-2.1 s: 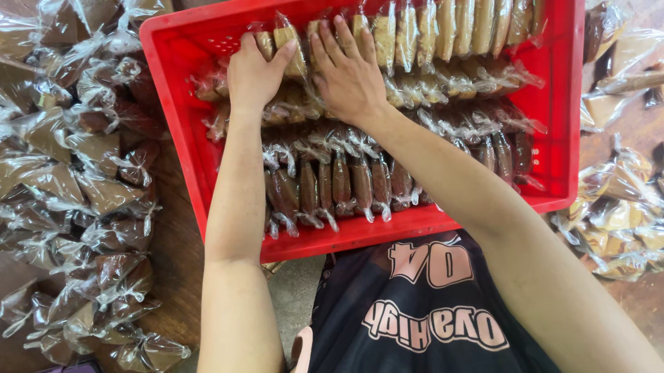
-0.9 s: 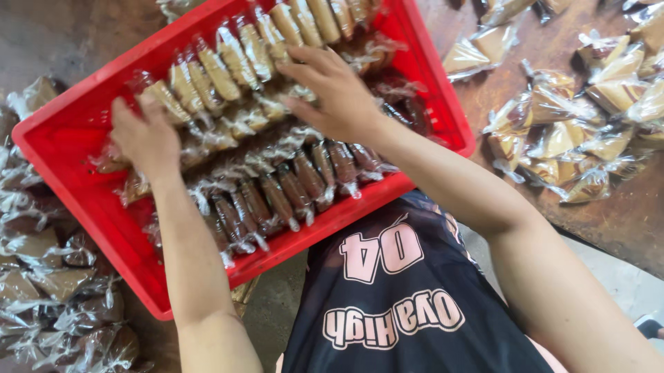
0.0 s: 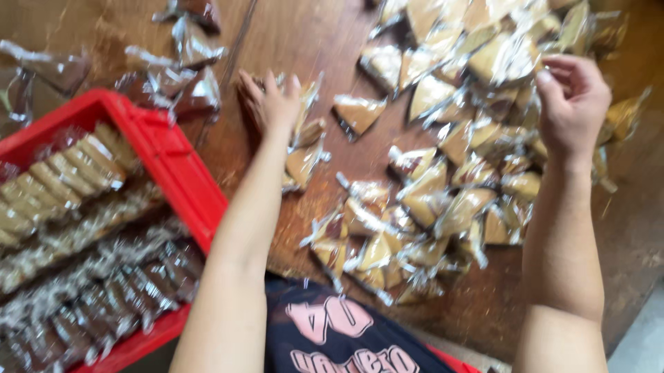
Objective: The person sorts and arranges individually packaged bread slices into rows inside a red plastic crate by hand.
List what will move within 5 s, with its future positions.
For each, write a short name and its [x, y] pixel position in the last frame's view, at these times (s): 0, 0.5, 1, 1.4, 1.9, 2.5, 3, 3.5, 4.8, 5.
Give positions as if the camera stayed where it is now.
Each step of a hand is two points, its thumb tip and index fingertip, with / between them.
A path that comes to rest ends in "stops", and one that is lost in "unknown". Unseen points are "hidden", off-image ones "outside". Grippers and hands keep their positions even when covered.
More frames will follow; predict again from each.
wrapped yellow bread slice: hidden outside [378, 1] [345, 74] [313, 108] [293, 169] [287, 187] [302, 224] outside outside
wrapped yellow bread slice: hidden hidden hidden hidden hidden [399, 7] [356, 154] [321, 238] outside outside
wrapped yellow bread slice: hidden hidden hidden hidden hidden hidden hidden hidden [282, 137] [256, 170]
left hand: [296, 81]/[269, 66] [364, 35]/[353, 10] [380, 18]/outside [343, 87]/[331, 73] [318, 117]/[301, 104] [276, 175]/[274, 164] [290, 208]/[264, 184] [307, 284]/[286, 230] outside outside
right hand: [538, 80]/[539, 67] outside outside [395, 10]/outside [389, 24]/[408, 14] [383, 26]/[402, 7] [350, 156]/[335, 148] [309, 235]/[295, 228] [300, 147]/[290, 141] [278, 184]/[268, 175]

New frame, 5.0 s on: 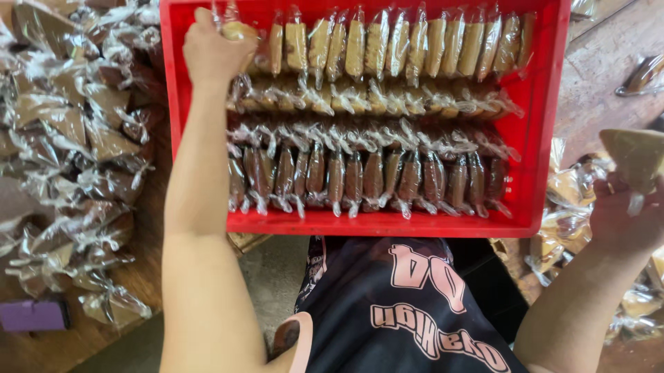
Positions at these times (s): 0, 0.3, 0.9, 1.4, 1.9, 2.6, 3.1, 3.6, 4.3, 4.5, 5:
wrapped yellow bread slice: [244, 41] [256, 49] [248, 52] stops
wrapped yellow bread slice: [228, 36] [235, 36] [227, 54] stops
wrapped yellow bread slice: [634, 157] [588, 159] [408, 151] [175, 44] [218, 28] hidden hidden hidden hidden hidden [201, 65]
wrapped marbled bread slice: hidden hidden hidden hidden hidden outside [493, 98] [222, 54] [178, 64] stops
left hand: [251, 35]/[216, 25] [257, 22]/[223, 32] [371, 152]/[378, 125] [191, 44]/[165, 33] [235, 21]/[217, 22] [221, 121]/[181, 90] [223, 72]/[180, 54] [233, 83]/[197, 51] [228, 65]/[204, 38] [233, 56]/[212, 24] [300, 85]/[299, 48]
right hand: outside/[646, 170] [612, 179]/[612, 161] [434, 150]/[419, 136] [428, 159]/[425, 150] [557, 183]/[559, 173] [650, 95]/outside [508, 102]/[487, 84] [190, 50]/[196, 52] [362, 171]/[362, 165] [347, 148]/[352, 130] [310, 69]/[324, 35]

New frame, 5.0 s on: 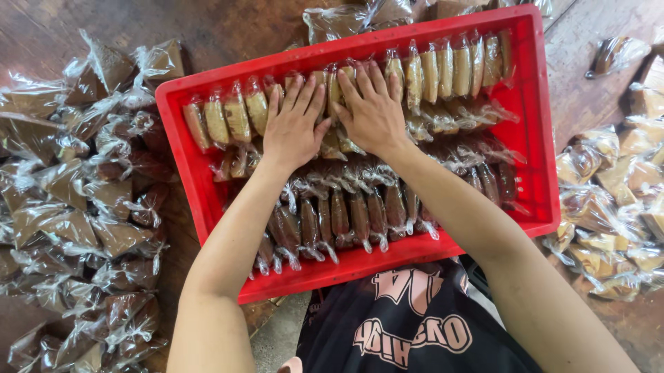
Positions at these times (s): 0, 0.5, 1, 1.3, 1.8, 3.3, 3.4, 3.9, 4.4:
wrapped golden bread slice: hidden hidden hidden hidden [638, 182] outside outside outside outside
wrapped golden bread slice: hidden hidden hidden hidden hidden hidden [661, 176] outside outside
left hand: [327, 122]/[321, 86] [291, 99]/[258, 73] [308, 90]/[254, 85] [303, 100]/[259, 87] [635, 260]/outside outside outside outside outside
right hand: [336, 105]/[345, 69] [392, 75]/[427, 41] [401, 63]/[447, 44] [435, 95]/[450, 64] [624, 209]/[634, 189] outside outside outside outside

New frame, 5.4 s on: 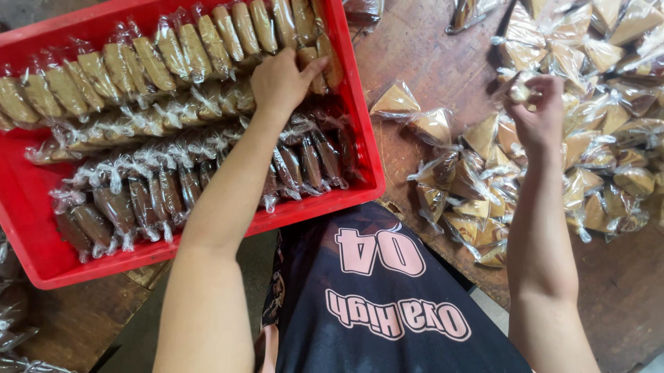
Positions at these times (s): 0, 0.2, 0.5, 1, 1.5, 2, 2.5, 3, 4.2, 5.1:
wrapped golden bread slice: [331, 60] [332, 64] hidden hidden hidden [318, 65] stops
wrapped yellow bread slice: [521, 93] [411, 109] [301, 73] [293, 85] [288, 83] [284, 82] stops
wrapped yellow bread slice: hidden hidden hidden hidden hidden [535, 83] [521, 89] [468, 115] [473, 136] [236, 226]
wrapped yellow bread slice: hidden hidden hidden hidden hidden hidden hidden hidden [477, 142] [259, 203]
left hand: [325, 66]/[295, 77] [322, 62]/[292, 71] [251, 48]/[274, 67] [294, 70]/[282, 70] [284, 71]/[276, 67] [320, 95]/[325, 59] [467, 160]/[479, 133] [470, 130]/[461, 102] [487, 156]/[475, 99] [221, 230]/[231, 176]
right hand: [505, 101]/[528, 84] [420, 134]/[433, 95] [316, 102]/[313, 75] [282, 36]/[280, 6] [273, 31]/outside [458, 155]/[465, 140] [520, 92]/[532, 87] [515, 101]/[519, 108] [495, 134]/[491, 138] [531, 89]/[554, 83]

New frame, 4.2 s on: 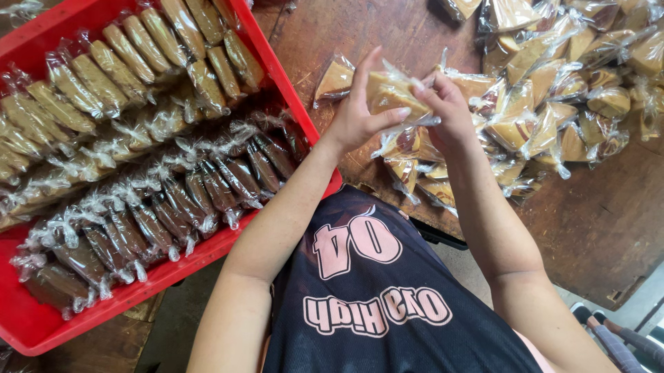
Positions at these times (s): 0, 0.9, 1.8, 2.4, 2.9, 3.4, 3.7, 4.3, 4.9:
wrapped yellow bread slice: [386, 98] [145, 260] [144, 130] [154, 118] [162, 108] stops
wrapped yellow bread slice: [413, 98] [182, 225] [177, 116] [179, 105] [180, 97] stops
wrapped golden bread slice: hidden [483, 6] hidden hidden [143, 120] stops
wrapped yellow bread slice: hidden hidden hidden hidden hidden [436, 113] [450, 107] [383, 122] [360, 167]
left hand: [405, 117]/[382, 57] [116, 275]/[126, 214] [115, 136]/[83, 114] [129, 130]/[125, 134] [93, 152]/[80, 138] [321, 170]/[329, 134] [360, 167]/[365, 146] [367, 146]/[354, 101] [371, 153]/[363, 114]
right hand: [421, 87]/[421, 91] [461, 23]/[484, 8] [149, 123]/[152, 110] unknown

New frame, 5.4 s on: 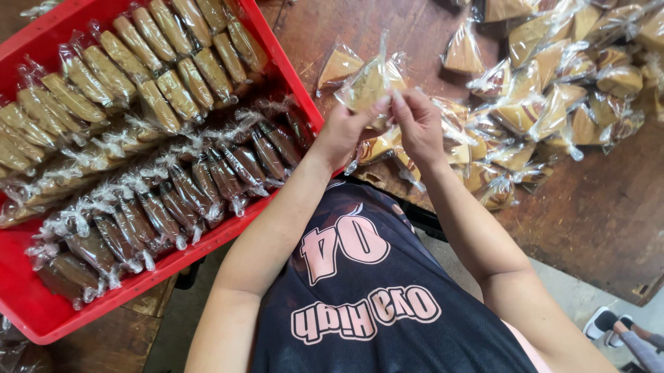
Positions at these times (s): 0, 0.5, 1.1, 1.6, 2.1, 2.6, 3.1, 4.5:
wrapped yellow bread slice: [371, 88] [368, 81] [357, 87] [332, 96] [346, 92] [360, 137] [376, 218] [101, 156]
wrapped golden bread slice: hidden [508, 13] [383, 95] [364, 87] [381, 77] [394, 120] [376, 202] [75, 165]
wrapped golden bread slice: hidden hidden outside outside [408, 15] [399, 107] [371, 182] [86, 153]
wrapped yellow bread slice: hidden hidden hidden hidden hidden hidden outside [133, 187]
left hand: [385, 100]/[382, 83] [364, 83]/[372, 69] [355, 92]/[367, 70] [321, 87]/[348, 66] [350, 93]/[357, 58] [350, 145]/[366, 112] [385, 239]/[370, 192] [45, 151]/[73, 156]
right hand: [408, 94]/[401, 94] [494, 24]/[513, 13] [377, 51]/[389, 64] outside [417, 33]/[418, 2] outside outside [118, 181]/[122, 168]

